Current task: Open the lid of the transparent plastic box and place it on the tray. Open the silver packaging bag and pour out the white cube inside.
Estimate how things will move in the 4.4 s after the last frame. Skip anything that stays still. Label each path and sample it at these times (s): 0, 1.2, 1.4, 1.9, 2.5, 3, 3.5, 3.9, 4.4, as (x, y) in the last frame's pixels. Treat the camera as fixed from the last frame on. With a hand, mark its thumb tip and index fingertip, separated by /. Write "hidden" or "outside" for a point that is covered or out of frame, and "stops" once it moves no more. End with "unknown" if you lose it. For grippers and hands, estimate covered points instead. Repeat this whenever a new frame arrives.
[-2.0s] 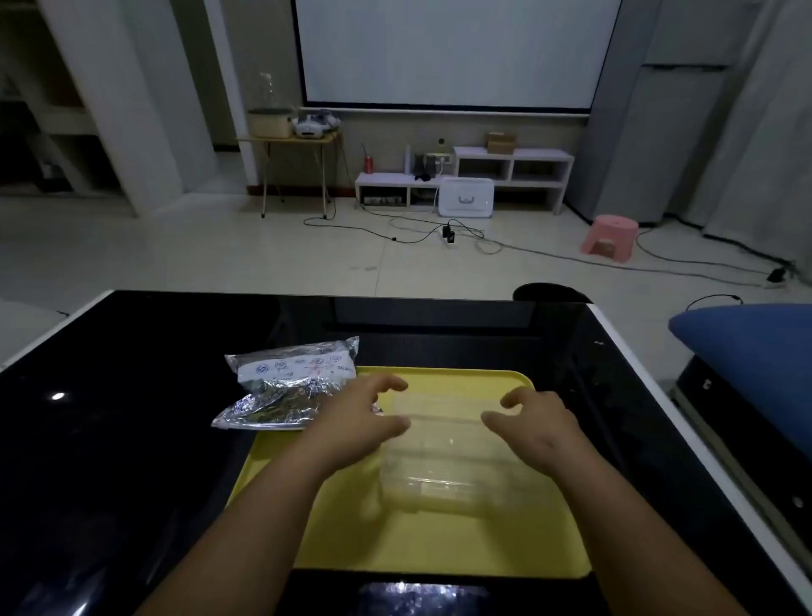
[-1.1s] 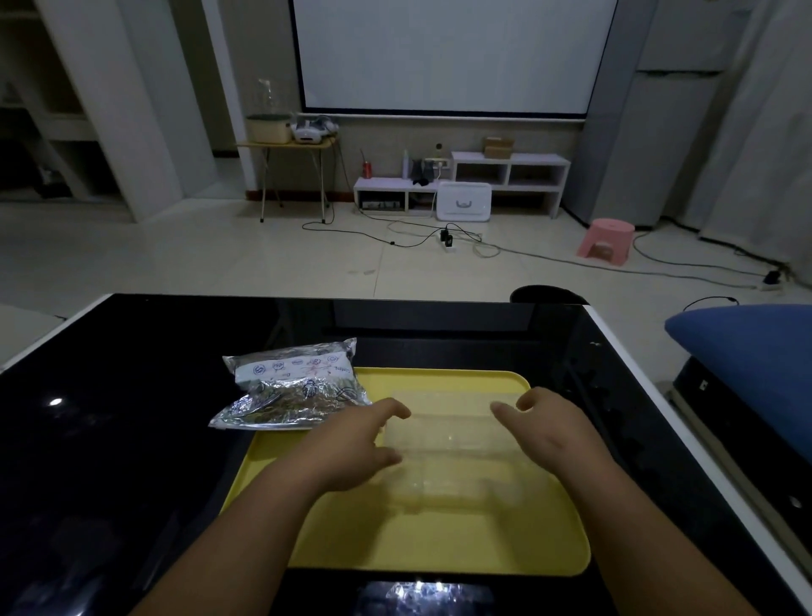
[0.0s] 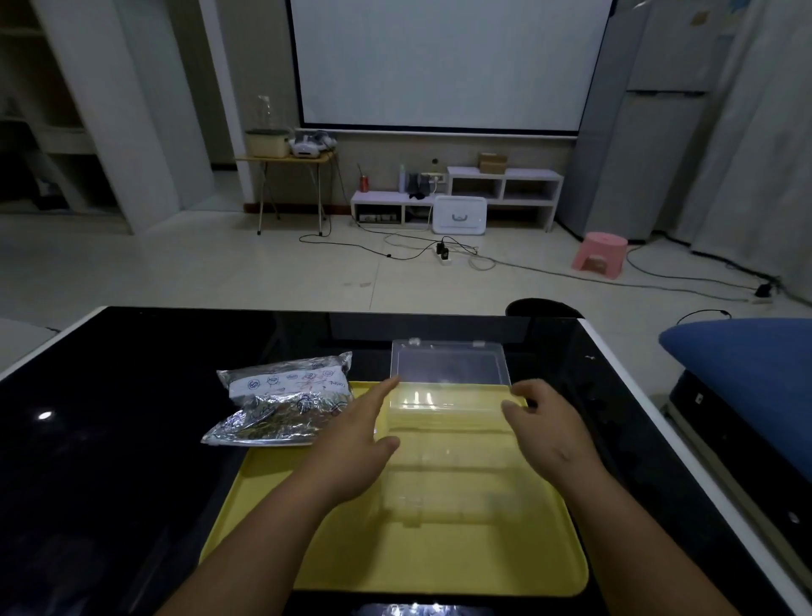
silver foil packaging bag: (282, 401) (292, 398) (294, 393) (323, 403) (346, 394) (428, 374) (398, 362) (409, 388) (449, 378)
left hand: (400, 433)/(400, 370) (332, 452)/(332, 443) (336, 447)/(335, 401) (360, 404)/(364, 403) (407, 401)/(409, 403) (372, 366)/(330, 321) (362, 368)/(363, 363) (366, 376)/(371, 385) (379, 397)/(372, 367)
right hand: (505, 397)/(509, 381) (470, 474)/(461, 454) (468, 472)/(462, 452) (450, 415)/(454, 378) (448, 415)/(426, 383) (506, 371)/(488, 366) (508, 351)/(510, 339) (453, 401)/(458, 389) (503, 388)/(497, 369)

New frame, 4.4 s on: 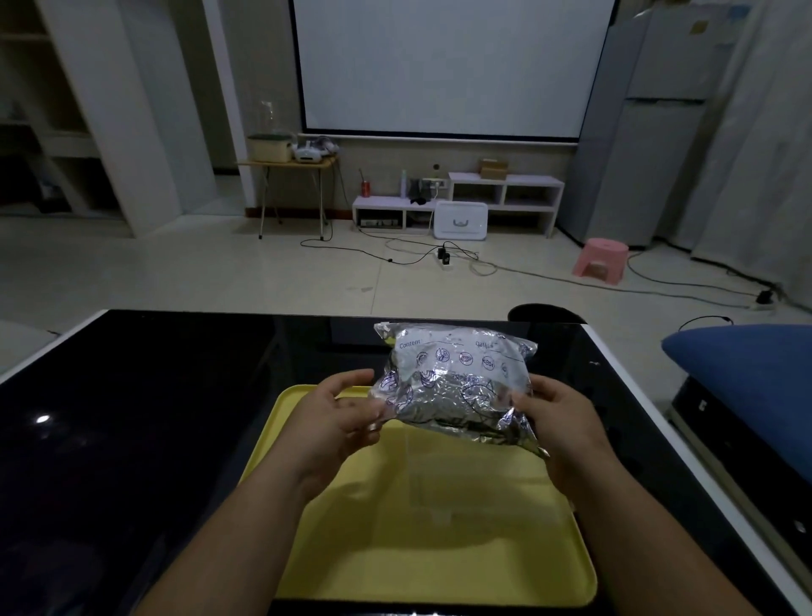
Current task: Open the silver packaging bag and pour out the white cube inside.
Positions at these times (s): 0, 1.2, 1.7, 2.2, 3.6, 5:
silver foil packaging bag: (457, 384) (428, 396) (437, 405) (438, 426) (429, 438) (414, 411)
left hand: (384, 403)/(377, 372) (378, 379)/(383, 383) (375, 372)/(378, 365) (369, 379)/(372, 375) (380, 380)/(389, 380) (374, 405)/(392, 434)
right hand: (509, 394)/(503, 375) (491, 417)/(479, 400) (506, 377)/(502, 370) (512, 367)/(534, 345) (444, 386)/(439, 386) (473, 375)/(468, 363)

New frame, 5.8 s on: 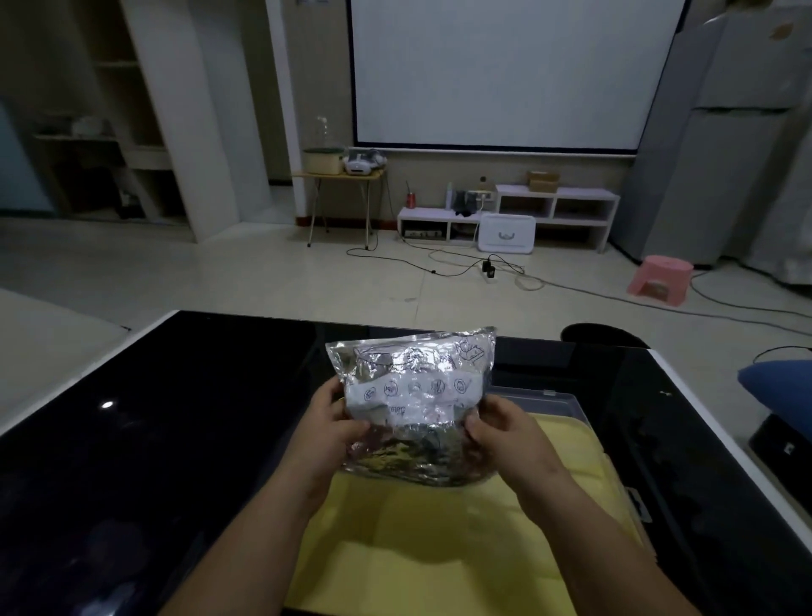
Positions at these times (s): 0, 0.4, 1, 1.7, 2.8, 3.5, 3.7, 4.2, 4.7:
silver foil packaging bag: (415, 406) (390, 423) (392, 428) (398, 432) (406, 406) (428, 401) (425, 400) (424, 403) (429, 408)
bunch of white square pads: hidden hidden hidden (437, 537) (437, 498) stops
fanned row of white square pads: hidden hidden hidden hidden (362, 506) (381, 491) stops
left hand: (369, 431)/(362, 377) (338, 388)/(345, 384) (332, 371)/(338, 375) (341, 371)/(341, 372) (343, 382)/(342, 394) (367, 437)/(370, 431) (363, 445)/(368, 436) (375, 428)/(373, 421) (434, 461)/(422, 451)
right hand: (468, 419)/(460, 402) (443, 423)/(439, 397) (469, 411)/(452, 417) (473, 412)/(457, 420) (471, 406)/(467, 393) (468, 453)/(449, 432) (458, 455)/(440, 434) (467, 444)/(453, 429) (476, 462)/(467, 452)

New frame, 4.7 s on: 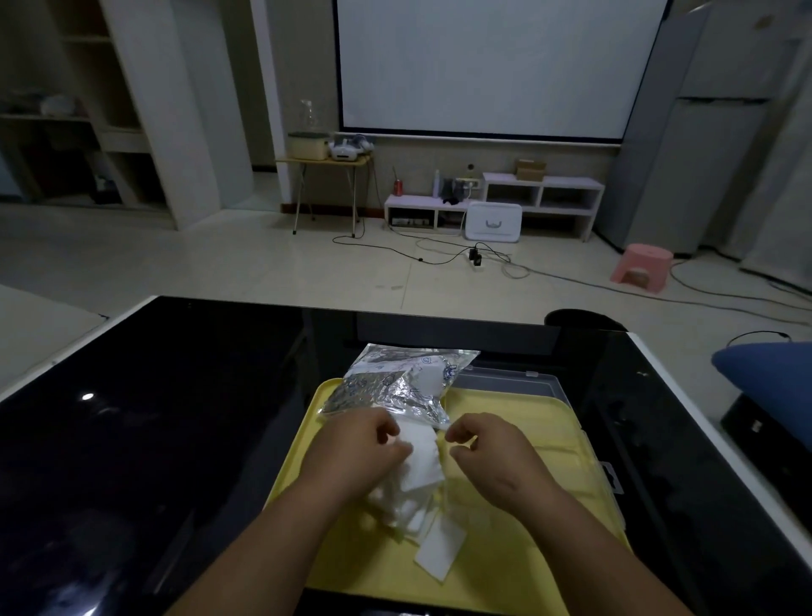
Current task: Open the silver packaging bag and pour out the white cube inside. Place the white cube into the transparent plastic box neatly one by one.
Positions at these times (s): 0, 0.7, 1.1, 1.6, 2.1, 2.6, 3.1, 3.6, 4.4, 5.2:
bunch of white square pads: (416, 460) (425, 453) (420, 446) (404, 437) (400, 435) (400, 436) (393, 425) (416, 431) (439, 426) (431, 431)
small stack of white square pads: (403, 508) (403, 508) (403, 508) (403, 508) (403, 508) (401, 503) (400, 484) (413, 510) stops
left hand: (411, 438)/(400, 429) (409, 451)/(414, 438) (403, 455)/(416, 431) (394, 432)/(387, 421) (399, 418)/(375, 407) (402, 423)/(377, 409) (390, 413)/(365, 395) (390, 415)/(381, 408) (418, 435)/(420, 415) (411, 426)/(409, 396)
right hand: (452, 439)/(444, 430) (466, 440)/(456, 435) (457, 438)/(448, 432) (448, 468)/(441, 465) (442, 524)/(415, 490) (429, 518)/(412, 505) (417, 483)/(409, 467) (456, 433)/(455, 431) (454, 420)/(445, 408) (432, 438)/(441, 426)

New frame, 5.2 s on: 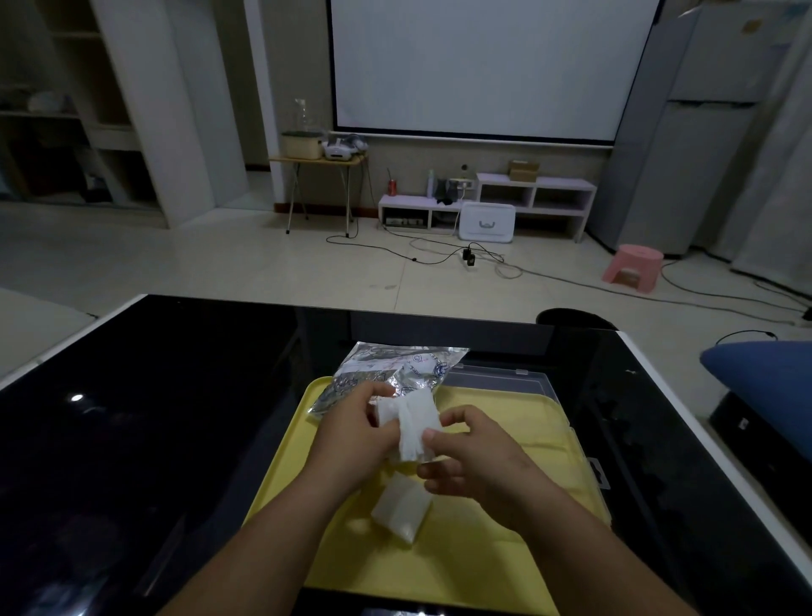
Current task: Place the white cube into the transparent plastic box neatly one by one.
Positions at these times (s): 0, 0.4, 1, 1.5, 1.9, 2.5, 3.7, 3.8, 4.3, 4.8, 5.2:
bunch of white square pads: (414, 424) (417, 425) (426, 410) (431, 404) (429, 409) (428, 406) (423, 409) (423, 409) (423, 403) (422, 412) (420, 405)
left hand: (400, 424)/(398, 393) (398, 422)/(397, 384) (395, 419)/(389, 379) (403, 419)/(396, 381) (398, 424)/(401, 382) (399, 424)/(398, 379) (407, 423)/(399, 382) (405, 425)/(401, 382) (411, 427)/(398, 377) (416, 431)/(404, 381) (410, 428)/(400, 380)
right hand: (421, 435)/(430, 423) (426, 442)/(432, 436) (454, 417)/(441, 408) (454, 407)/(440, 397) (444, 414)/(432, 405) (445, 415)/(433, 409) (442, 410)/(435, 419) (442, 410)/(435, 419) (449, 410)/(448, 419) (435, 418)/(440, 430) (439, 407)/(441, 421)

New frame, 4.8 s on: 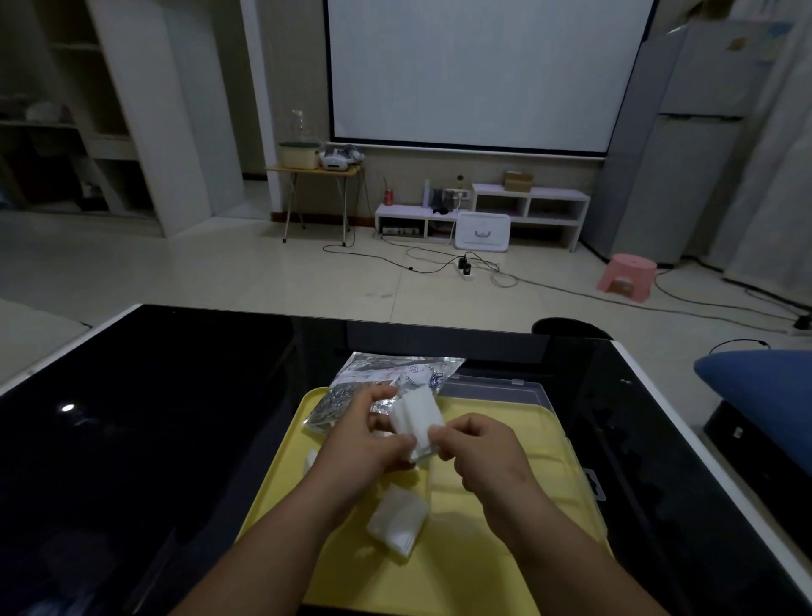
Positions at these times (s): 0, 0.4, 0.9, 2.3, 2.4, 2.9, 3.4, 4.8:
bunch of white square pads: (417, 423) (415, 416) (417, 423) (456, 427) (456, 430) (453, 442) (450, 454) (442, 464)
left hand: (411, 442)/(399, 391) (405, 439)/(395, 391) (408, 444)/(398, 391) (444, 422)/(446, 414) (445, 424)/(445, 413) (442, 430)/(443, 419) (433, 454)/(443, 440) (398, 433)/(422, 428)
right hand: (430, 429)/(435, 441) (434, 418)/(436, 432) (428, 432)/(434, 443) (465, 423)/(466, 423) (467, 427)/(470, 424) (462, 437)/(456, 438) (462, 452)/(454, 452) (453, 440)/(443, 441)

